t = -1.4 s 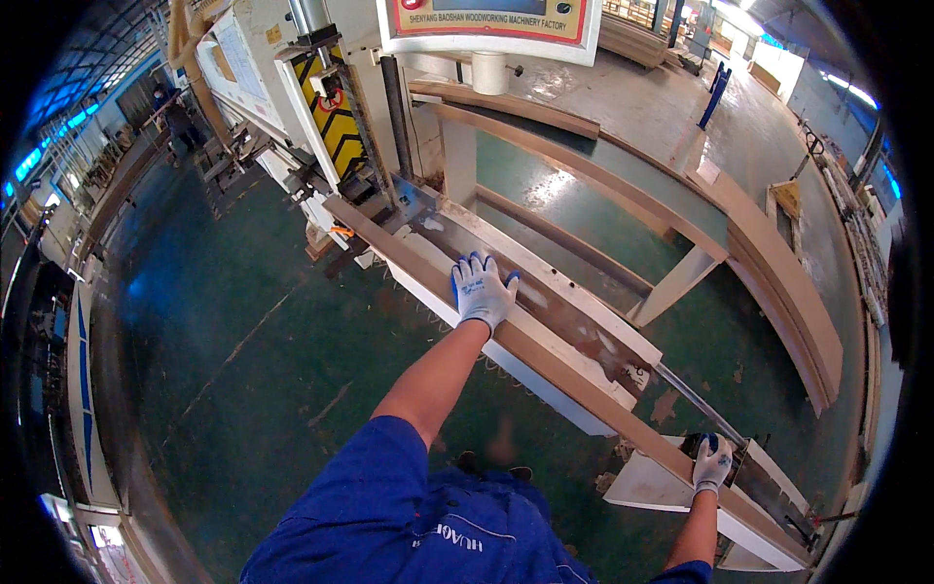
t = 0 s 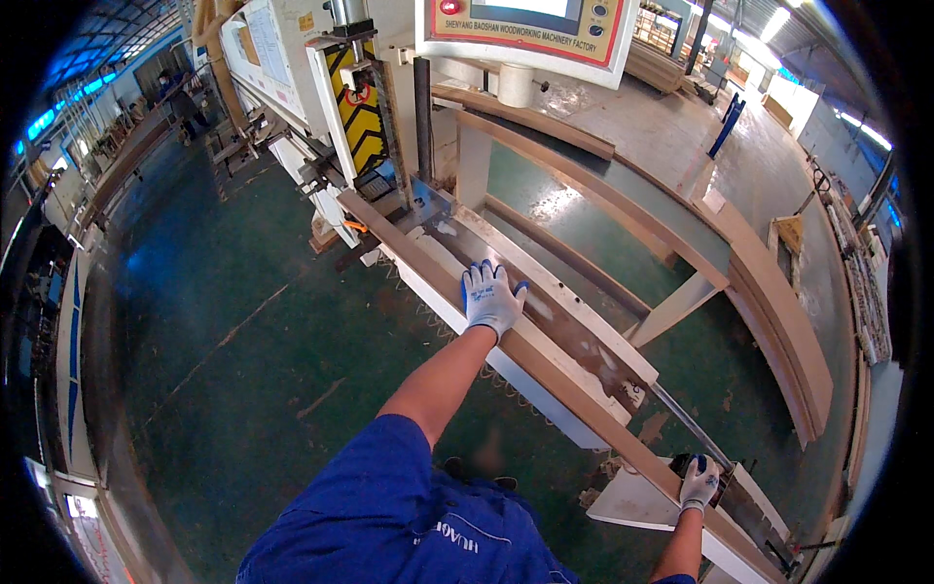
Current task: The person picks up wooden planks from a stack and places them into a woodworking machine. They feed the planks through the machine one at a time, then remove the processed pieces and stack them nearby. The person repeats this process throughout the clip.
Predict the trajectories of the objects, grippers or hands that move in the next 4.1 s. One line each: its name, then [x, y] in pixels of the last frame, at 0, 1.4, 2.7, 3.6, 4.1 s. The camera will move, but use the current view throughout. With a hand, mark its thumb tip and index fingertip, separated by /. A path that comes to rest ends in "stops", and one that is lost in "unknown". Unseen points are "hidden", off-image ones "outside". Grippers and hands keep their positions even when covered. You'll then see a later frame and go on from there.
long brown wooden plank: [552, 374] [621, 383] [633, 412] [679, 476] [683, 470]
left hand: [522, 286]/[497, 264] [572, 322]/[535, 300] [473, 253]/[452, 236] [467, 246]/[440, 234] [489, 256]/[471, 240]
right hand: [696, 459]/[704, 458] [710, 504]/[726, 482] [688, 471]/[711, 455] [714, 500]/[729, 499] [719, 495]/[733, 495]

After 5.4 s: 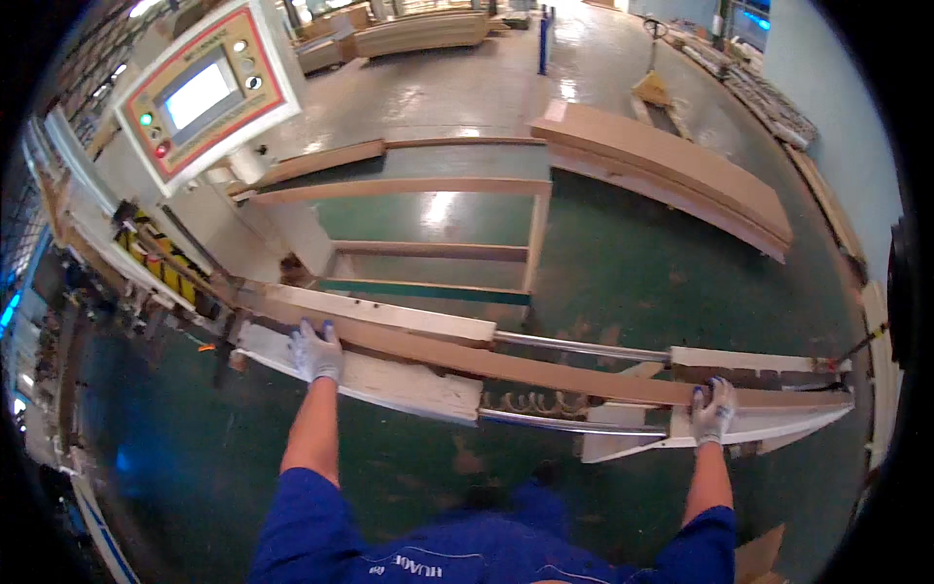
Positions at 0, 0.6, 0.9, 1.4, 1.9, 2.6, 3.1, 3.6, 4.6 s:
long brown wooden plank: [518, 371] [544, 374] [507, 364] [477, 350] [462, 349] [462, 352] [491, 369] [497, 376] [474, 367]
right hand: [698, 390]/[714, 379] [695, 392]/[711, 379] [704, 391]/[717, 380] [712, 384]/[727, 373] [708, 401]/[720, 369] [697, 403]/[706, 382] [691, 410]/[699, 383] [677, 421]/[693, 390] [592, 411]/[614, 384]

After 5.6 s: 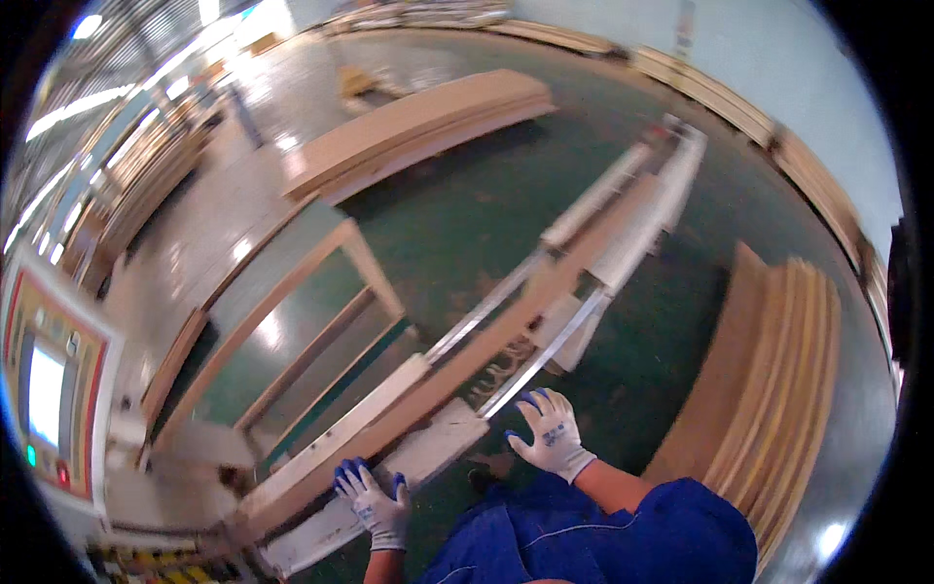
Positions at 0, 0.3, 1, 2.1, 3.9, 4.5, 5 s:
long brown wooden plank: [455, 374] [477, 339] [483, 287] hidden hidden hidden hidden
bundle of wooden planks: [800, 380] [800, 380] [800, 380] [800, 380] [731, 565] [730, 557] [737, 549]
left hand: [396, 481]/[350, 462] [389, 457]/[351, 427] [377, 397]/[338, 374] outside outside outside outside
right hand: [511, 440]/[520, 404] [553, 499]/[572, 476] outside outside outside outside outside

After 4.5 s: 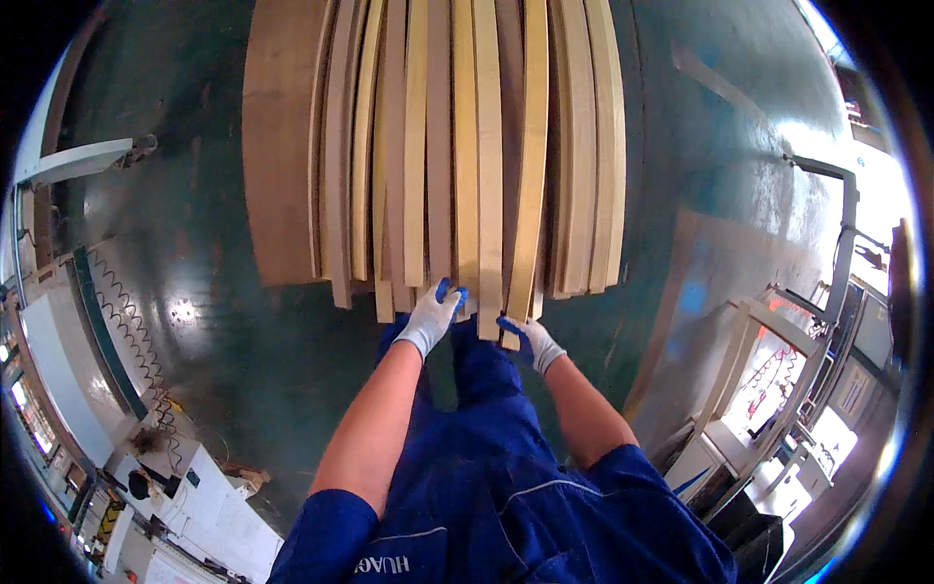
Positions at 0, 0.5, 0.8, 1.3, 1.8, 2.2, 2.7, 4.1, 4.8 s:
bundle of wooden planks: [511, 109] [512, 90] [502, 73] [507, 87] [486, 46] [466, 8] [388, 62] [163, 449] [49, 344]
left hand: [459, 293]/[448, 283] [467, 261]/[477, 272] [456, 250]/[474, 256] [506, 265]/[503, 262] [483, 289]/[473, 277] [415, 304]/[449, 307] [368, 403]/[363, 367] [318, 563]/[297, 564] [249, 571]/[240, 569]
right hand: [503, 321]/[498, 314] [500, 335]/[492, 330] [506, 330]/[501, 324] [511, 318]/[522, 308] [521, 350]/[517, 340] [426, 404]/[445, 385] [395, 325]/[385, 335] [189, 485]/[175, 487] [50, 370]/[55, 378]

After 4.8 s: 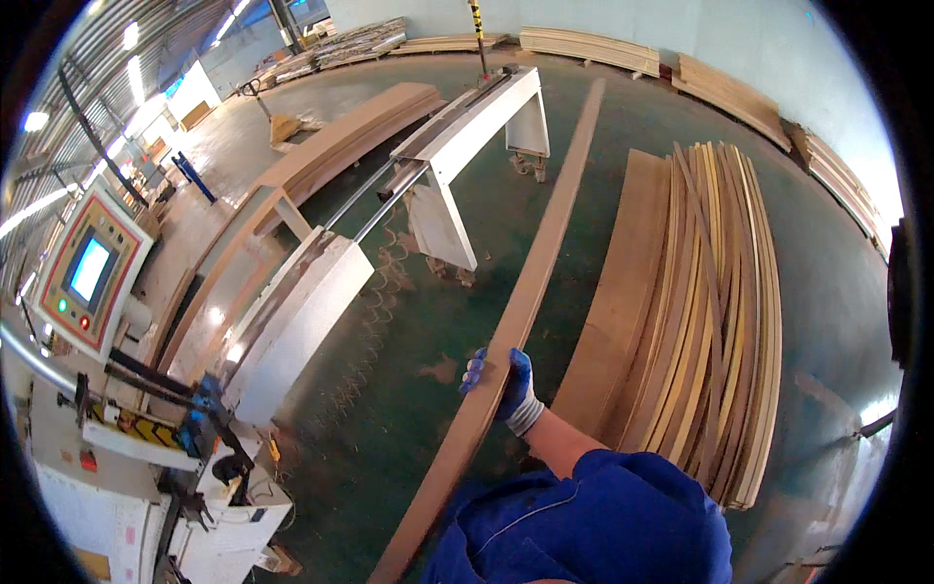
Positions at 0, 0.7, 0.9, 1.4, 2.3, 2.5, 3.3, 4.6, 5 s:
bundle of wooden planks: [511, 333] [304, 344] [289, 330] [325, 301] [417, 170] stops
thin brown wooden plank: [712, 285] [712, 285] [712, 285] [712, 285] [712, 285] [712, 285] [706, 340] [697, 325] [705, 333]
left hand: outside [224, 509]/[207, 493] [220, 477]/[204, 462] [209, 435]/[196, 422] [354, 457]/[355, 438] [372, 436]/[373, 422] [430, 502]/[419, 489] [448, 535]/[436, 523] [450, 536]/[436, 523]
right hand: [511, 347]/[480, 352] [405, 227]/[384, 226] [390, 212]/[371, 227] [547, 369]/[545, 380] [617, 516]/[610, 521] [632, 523]/[624, 527] [688, 494]/[675, 497] [681, 487]/[673, 489] [687, 487]/[679, 488]

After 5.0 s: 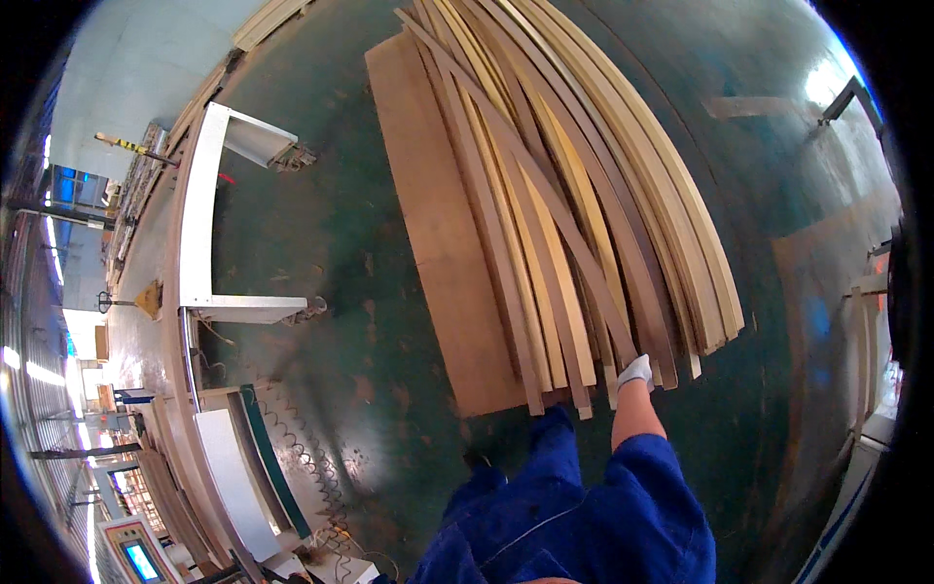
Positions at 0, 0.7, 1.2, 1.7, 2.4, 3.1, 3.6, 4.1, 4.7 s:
thin brown wooden plank: [537, 175] [360, 266] [271, 421] [239, 437] [174, 402] [234, 472] [241, 444] [234, 458] [226, 469]
left hand: [400, 566]/[392, 558] [394, 532]/[391, 522] [315, 551]/[317, 541] outside [237, 572]/[239, 570] [251, 575]/[256, 579] [228, 509]/[234, 524] [243, 522]/[245, 542] [244, 526]/[245, 545]
right hand: [644, 352]/[638, 354] [429, 466]/[441, 451] [319, 481]/[330, 487] [270, 355]/[274, 359] [172, 375]/[175, 374] [179, 381]/[169, 375] [193, 375]/[184, 378] [200, 410]/[192, 415] [215, 457]/[206, 458]

